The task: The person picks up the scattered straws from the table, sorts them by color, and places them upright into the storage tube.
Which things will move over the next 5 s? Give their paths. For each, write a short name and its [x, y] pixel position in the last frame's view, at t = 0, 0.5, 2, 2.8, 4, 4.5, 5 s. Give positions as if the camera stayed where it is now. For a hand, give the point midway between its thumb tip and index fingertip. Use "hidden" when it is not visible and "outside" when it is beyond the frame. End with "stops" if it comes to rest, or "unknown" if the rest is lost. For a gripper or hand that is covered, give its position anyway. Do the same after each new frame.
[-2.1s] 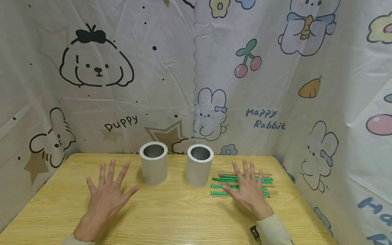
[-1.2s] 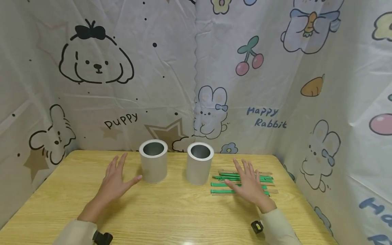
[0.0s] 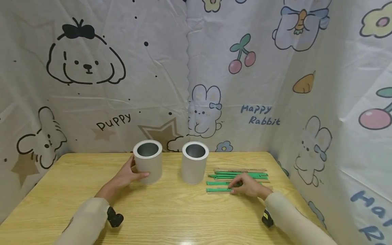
green wrapped straw: [235, 190] [235, 189] [147, 142] [139, 152] stops
green wrapped straw: [233, 184] [233, 184] [233, 184] [233, 184] [231, 166] [187, 123] [155, 126]
right hand: [228, 187] [229, 185] [151, 126] [217, 154] [220, 160] [187, 117] [156, 117]

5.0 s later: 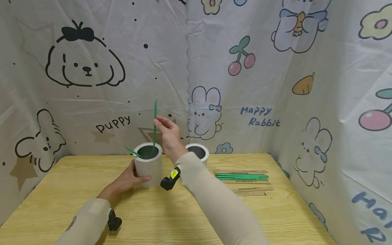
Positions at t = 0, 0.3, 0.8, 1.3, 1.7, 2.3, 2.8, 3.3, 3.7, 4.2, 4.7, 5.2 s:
green wrapped straw: [155, 128] [139, 152] stops
green wrapped straw: [239, 177] [239, 177] [239, 177] [239, 177] [236, 176] [237, 176] [234, 157] [194, 114] [156, 116] [136, 153] stops
right hand: [156, 119] [161, 130] [204, 136] [226, 167] [229, 176] [231, 175] [228, 154] [194, 116] [157, 116] [153, 131] [205, 138] [231, 164]

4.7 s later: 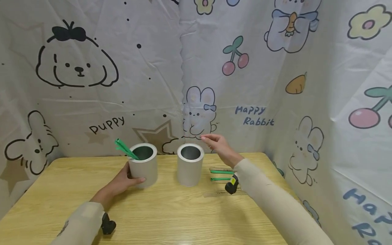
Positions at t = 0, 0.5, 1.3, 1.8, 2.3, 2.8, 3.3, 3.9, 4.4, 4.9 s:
green wrapped straw: [236, 180] [236, 180] [237, 179] [234, 159] [180, 126] [143, 118] [134, 155] stops
right hand: [200, 138] [226, 163] [232, 177] [225, 152] [181, 128] [146, 117] [154, 129] [214, 146] [230, 168] [232, 172]

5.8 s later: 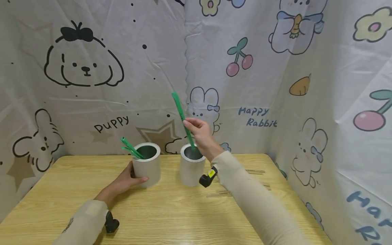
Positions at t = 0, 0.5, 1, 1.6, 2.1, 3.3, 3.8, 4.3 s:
green wrapped straw: [184, 122] [151, 124] [140, 150] stops
left hand: [144, 167] [144, 166] [144, 166] [144, 166] [144, 166] [139, 184] [153, 182] [164, 177]
right hand: [184, 122] [151, 122] [166, 140] [215, 149] [231, 158] [241, 169] [242, 172] [240, 175]

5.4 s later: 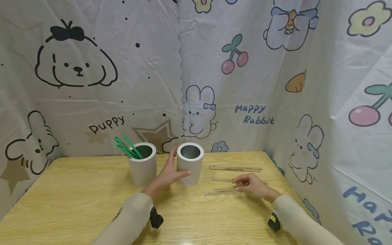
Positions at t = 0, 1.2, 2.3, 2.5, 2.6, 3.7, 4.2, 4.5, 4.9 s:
brown paper-wrapped straw: [232, 193] [232, 170] [184, 147] stops
brown paper-wrapped straw: [239, 189] [239, 189] [239, 189] [239, 189] [239, 189] [237, 152] [196, 118] [184, 143] [188, 144]
right hand: [232, 183] [228, 168] [212, 143] [225, 157] [234, 171] [231, 151] [196, 121] [191, 131] [220, 149]

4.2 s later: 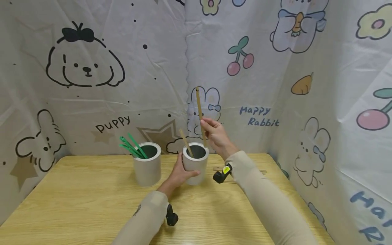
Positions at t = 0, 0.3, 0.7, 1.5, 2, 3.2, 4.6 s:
brown paper-wrapped straw: [201, 119] [189, 143] [193, 144] stops
brown paper-wrapped straw: [243, 182] [243, 182] [243, 182] [244, 183] [234, 148] [190, 144] [190, 144]
brown paper-wrapped straw: [239, 171] [239, 171] [239, 171] [239, 171] [239, 171] [239, 171] [212, 122]
right hand: [202, 122] [195, 132] [224, 151] [243, 181] [233, 150] [228, 150] [212, 125]

